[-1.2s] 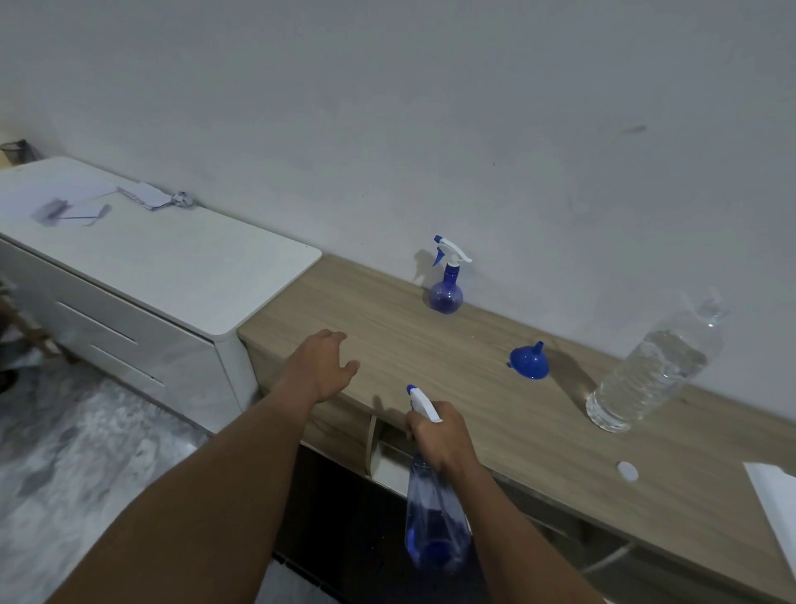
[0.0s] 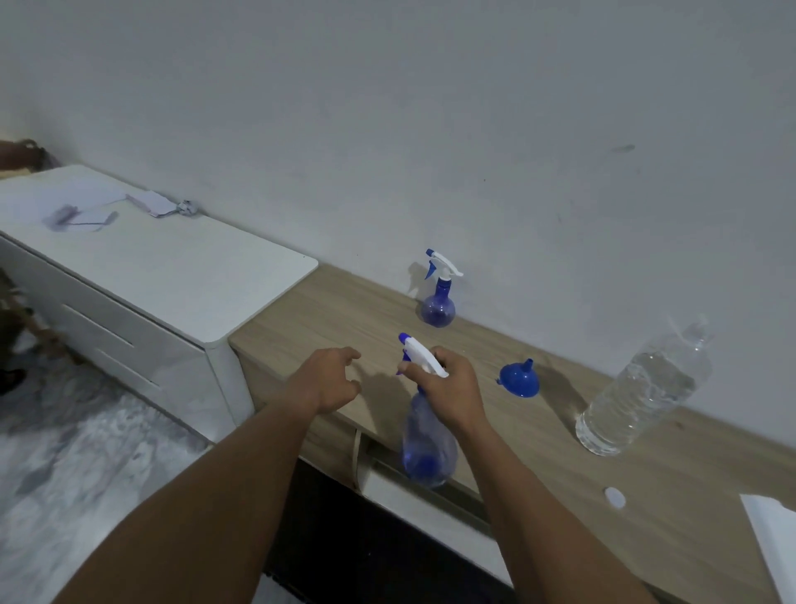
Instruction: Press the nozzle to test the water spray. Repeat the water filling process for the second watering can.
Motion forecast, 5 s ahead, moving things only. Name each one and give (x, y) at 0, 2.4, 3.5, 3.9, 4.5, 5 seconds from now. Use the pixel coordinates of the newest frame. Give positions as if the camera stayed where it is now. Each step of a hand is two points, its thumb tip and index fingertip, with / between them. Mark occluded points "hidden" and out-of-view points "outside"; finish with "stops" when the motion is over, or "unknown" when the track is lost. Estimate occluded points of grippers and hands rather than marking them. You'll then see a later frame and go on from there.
tall translucent blue spray bottle: (428, 430) (388, 276) stops
small round blue spray bottle: (438, 308) (442, 321) (480, 418) stops
white and blue trigger spray head with tube: (443, 265) (448, 276) (501, 374) stops
left hand: (359, 385)/(357, 352) (432, 321)/(431, 304) (472, 423)/(482, 409) (478, 427)/(492, 400) (488, 425)/(487, 405) (494, 428)/(492, 399)
right hand: (401, 364)/(412, 371) (452, 279)/(456, 273) (489, 386)/(508, 384) (496, 389)/(508, 382) (496, 390)/(506, 377) (501, 393)/(507, 375)

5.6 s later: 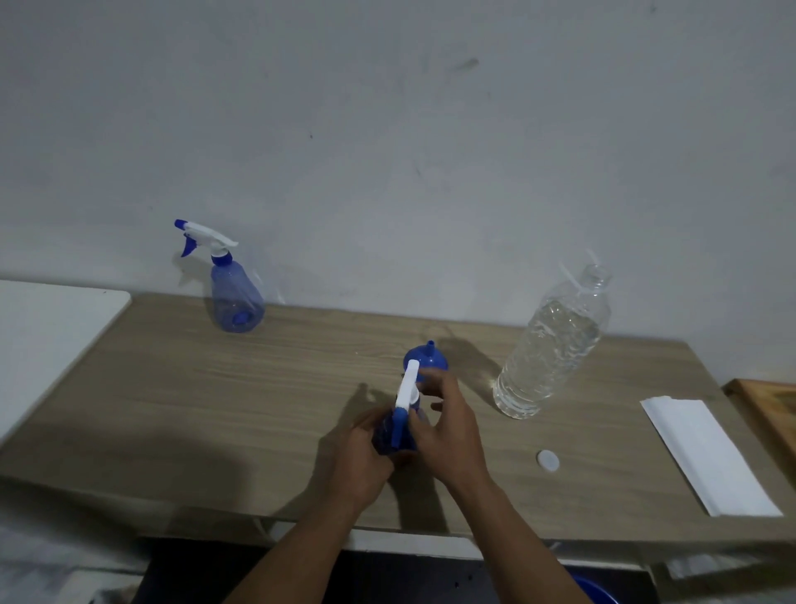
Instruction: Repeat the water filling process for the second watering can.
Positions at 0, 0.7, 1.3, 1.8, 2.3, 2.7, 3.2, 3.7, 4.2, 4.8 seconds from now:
white and blue trigger spray head with tube: (407, 392) (404, 388) (414, 364) (446, 298) (449, 417) (443, 426) stops
blue plastic funnel: (427, 359) (427, 359) (427, 359) (427, 359) (427, 359) (427, 359) (418, 359) (430, 330) (397, 353) (390, 379)
left hand: (414, 451)/(404, 409) (409, 449)/(396, 418) (411, 449)/(401, 410) (402, 451)/(399, 422) (403, 453)/(385, 418) (403, 452)/(385, 407) (400, 451)/(382, 403) (400, 453)/(388, 413) (400, 450)/(385, 414) (397, 452)/(381, 410)
right hand: (407, 411)/(416, 374) (403, 411)/(416, 371) (404, 385)/(434, 337) (449, 318)/(460, 295) (454, 429)/(469, 417) (446, 387)/(460, 365) (411, 376)/(427, 356) (415, 340)/(439, 305) (396, 379)/(412, 336) (391, 417)/(409, 358)

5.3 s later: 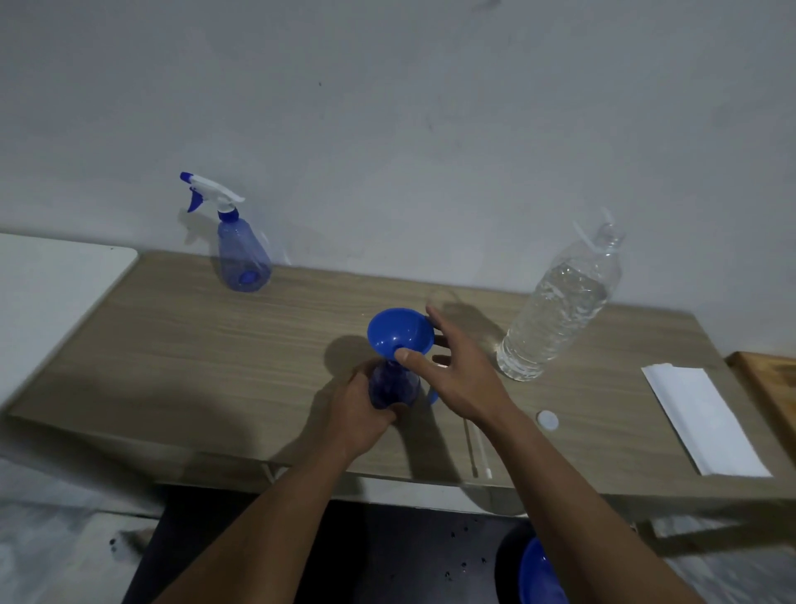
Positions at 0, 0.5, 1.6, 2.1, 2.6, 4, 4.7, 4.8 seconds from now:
small round blue spray bottle: (393, 386) (409, 397) (410, 395) (403, 398) (397, 399) (397, 401) (408, 396) (410, 394)
large clear plastic water bottle: (560, 306) (560, 306) (606, 278) (558, 387) (564, 394) (533, 383) (543, 301) (545, 301)
left hand: (403, 408)/(391, 368) (437, 365)/(360, 304) (431, 355)/(407, 324) (430, 356)/(403, 324) (428, 355)/(398, 321) (427, 358)/(402, 325) (428, 356)/(402, 320) (430, 354)/(402, 317)
right hand: (400, 350)/(429, 302) (521, 309)/(559, 278) (587, 271)/(668, 201) (528, 369)/(517, 275) (524, 376)/(486, 294) (500, 368)/(472, 280) (535, 289)/(601, 224) (537, 290)/(605, 229)

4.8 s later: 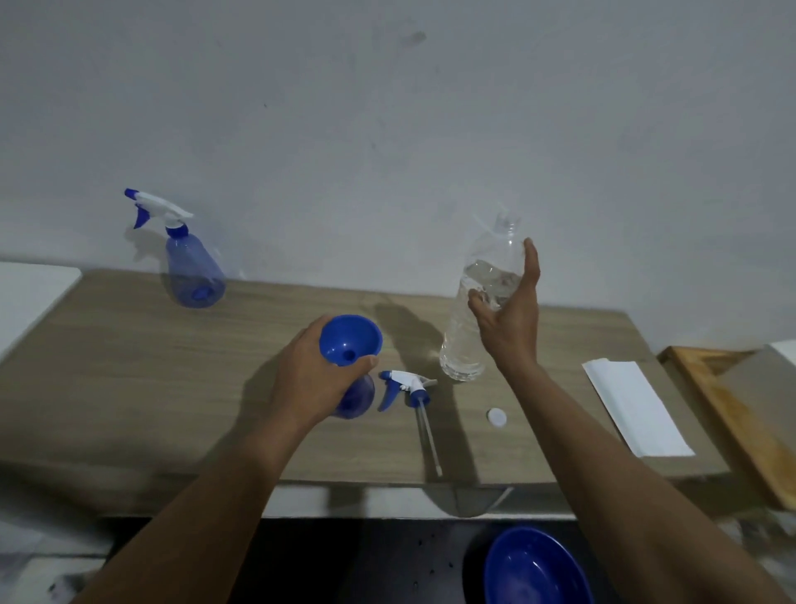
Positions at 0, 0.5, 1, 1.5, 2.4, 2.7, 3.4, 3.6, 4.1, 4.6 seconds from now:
small round blue spray bottle: (357, 396) (357, 395) (356, 399) (344, 385) (349, 378) stops
white and blue trigger spray head with tube: (405, 384) (405, 384) (405, 384) (405, 384) (405, 384) (405, 384) (394, 382) (398, 355) (370, 249) (350, 242)
blue plastic funnel: (351, 340) (356, 335) (343, 342) (323, 331) (362, 297) (358, 315) (367, 329) stops
left hand: (375, 357)/(348, 323) (376, 357)/(349, 320) (382, 365)/(318, 305) (374, 397)/(345, 368) (360, 396)/(347, 374) (360, 393)/(346, 365) (361, 395)/(348, 366) (362, 397)/(349, 369) (364, 400)/(350, 368) (357, 400)/(343, 368)
right hand: (474, 293)/(527, 235) (460, 305)/(534, 255) (468, 276)/(560, 229) (318, 347)/(359, 278) (364, 331)/(386, 297) (363, 354)/(378, 323) (407, 389)/(410, 377) (401, 364)/(405, 356) (371, 266)/(380, 242) (354, 258)/(364, 231)

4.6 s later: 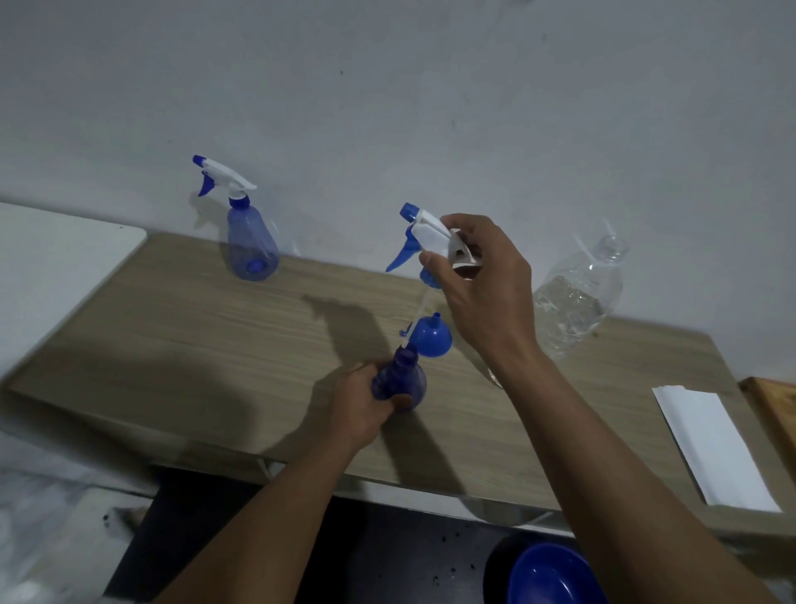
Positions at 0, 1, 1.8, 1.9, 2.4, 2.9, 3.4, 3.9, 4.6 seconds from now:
small round blue spray bottle: (400, 380) (395, 383) (388, 382) (390, 382) (389, 381) (388, 382) (389, 382) (404, 396) (296, 574)
white and blue trigger spray head with tube: (432, 237) (403, 327) (414, 329) (416, 331) (415, 331) (413, 332) (415, 331) (439, 333) (272, 452)
left hand: (406, 400)/(393, 363) (414, 402)/(399, 376) (396, 403)/(396, 374) (393, 402)/(397, 376) (391, 398)/(393, 368) (398, 392)/(391, 362) (390, 389)/(389, 370) (378, 408)/(348, 372) (205, 419)/(178, 375)
right hand: (429, 253)/(444, 224) (401, 352)/(409, 339) (392, 357)/(405, 348) (394, 355)/(406, 348) (397, 352)/(404, 353) (396, 347)/(409, 349) (398, 352)/(406, 350) (414, 346)/(435, 326) (265, 467)/(264, 473)

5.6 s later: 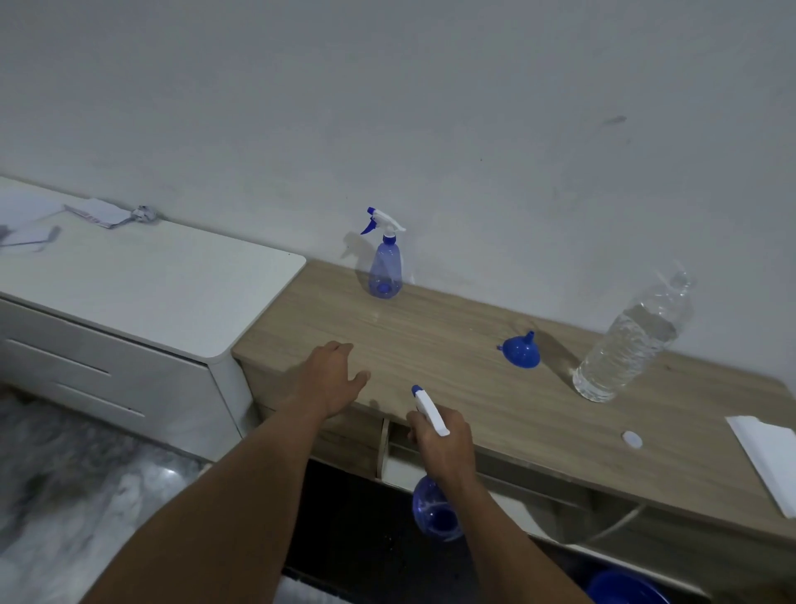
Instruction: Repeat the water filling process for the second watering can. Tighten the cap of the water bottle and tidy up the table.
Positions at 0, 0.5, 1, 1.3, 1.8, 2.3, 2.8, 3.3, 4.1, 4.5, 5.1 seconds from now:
small round blue spray bottle: (438, 508) (436, 531) (441, 531) (440, 527) (434, 422) (435, 326) (433, 295) stops
white and blue trigger spray head with tube: (430, 410) (427, 430) (433, 431) (435, 428) (435, 351) (438, 268) (435, 250) (431, 245) (437, 249) stops
left hand: (368, 370)/(347, 341) (361, 379)/(341, 350) (361, 375)/(342, 347) (362, 373)/(343, 344) (382, 385)/(386, 351) (432, 327)/(431, 314) (438, 295)/(433, 285) (433, 297)/(426, 284) (502, 307)/(504, 289) (581, 344)/(576, 318) (626, 374)/(598, 337)
right hand: (412, 418)/(414, 438) (409, 438)/(413, 457) (416, 440)/(415, 458) (419, 439)/(419, 450) (425, 359)/(426, 368) (438, 276)/(441, 260) (441, 260)/(442, 241) (438, 255)/(437, 236) (527, 336)/(537, 329) (610, 398)/(626, 396) (633, 436)/(629, 437)

